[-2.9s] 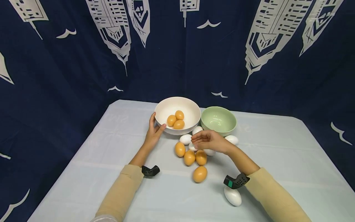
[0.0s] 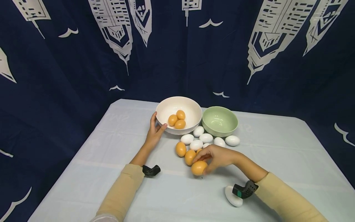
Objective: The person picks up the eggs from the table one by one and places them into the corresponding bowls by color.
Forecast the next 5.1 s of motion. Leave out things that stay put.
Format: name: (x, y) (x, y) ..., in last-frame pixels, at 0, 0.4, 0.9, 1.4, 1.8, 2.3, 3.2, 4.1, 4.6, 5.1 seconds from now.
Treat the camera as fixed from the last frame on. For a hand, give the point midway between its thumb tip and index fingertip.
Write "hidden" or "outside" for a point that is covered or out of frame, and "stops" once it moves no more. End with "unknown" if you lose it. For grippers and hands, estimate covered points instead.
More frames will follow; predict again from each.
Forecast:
brown egg: (200, 168) (197, 160) (196, 151) (194, 143) (192, 136) (191, 125) (187, 114) (183, 121) (183, 125) (184, 124)
right hand: (202, 169) (200, 160) (198, 152) (197, 143) (195, 136) (194, 125) (190, 113) (186, 121) (186, 124) (186, 124)

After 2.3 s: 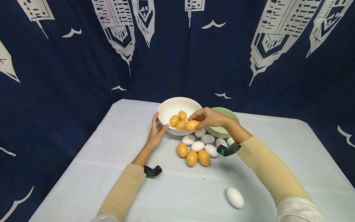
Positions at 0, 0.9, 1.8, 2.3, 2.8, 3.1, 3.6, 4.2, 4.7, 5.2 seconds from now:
brown egg: (192, 126) (189, 114) (185, 122) (185, 125) stops
right hand: (196, 126) (192, 113) (188, 121) (188, 125) (188, 124) (190, 122) (192, 120) (195, 121) (201, 127) (204, 140)

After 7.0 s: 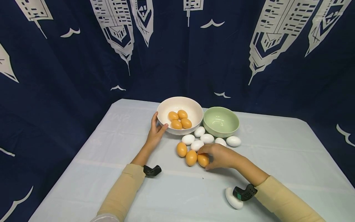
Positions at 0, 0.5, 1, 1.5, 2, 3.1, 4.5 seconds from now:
brown egg: (204, 160) (203, 160) (203, 157) (204, 149) (201, 138) (192, 118) (190, 115)
right hand: (206, 162) (205, 162) (206, 157) (206, 150) (204, 138) (196, 117) (192, 114)

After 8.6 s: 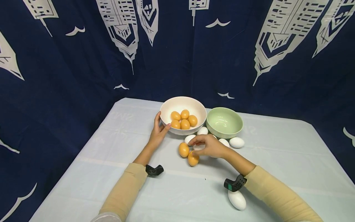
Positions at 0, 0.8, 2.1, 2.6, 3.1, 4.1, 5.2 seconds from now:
brown egg: (194, 158) (196, 161) (198, 160) (196, 152) (195, 142) (194, 121) (191, 123)
right hand: (194, 149) (195, 160) (199, 162) (198, 154) (197, 143) (195, 121) (194, 124)

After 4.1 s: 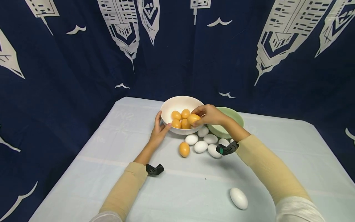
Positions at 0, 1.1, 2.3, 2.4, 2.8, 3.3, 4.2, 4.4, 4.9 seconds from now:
right hand: (196, 121) (194, 123) (194, 125) (193, 124) (193, 121) (193, 122) (191, 127) (189, 131) (187, 141)

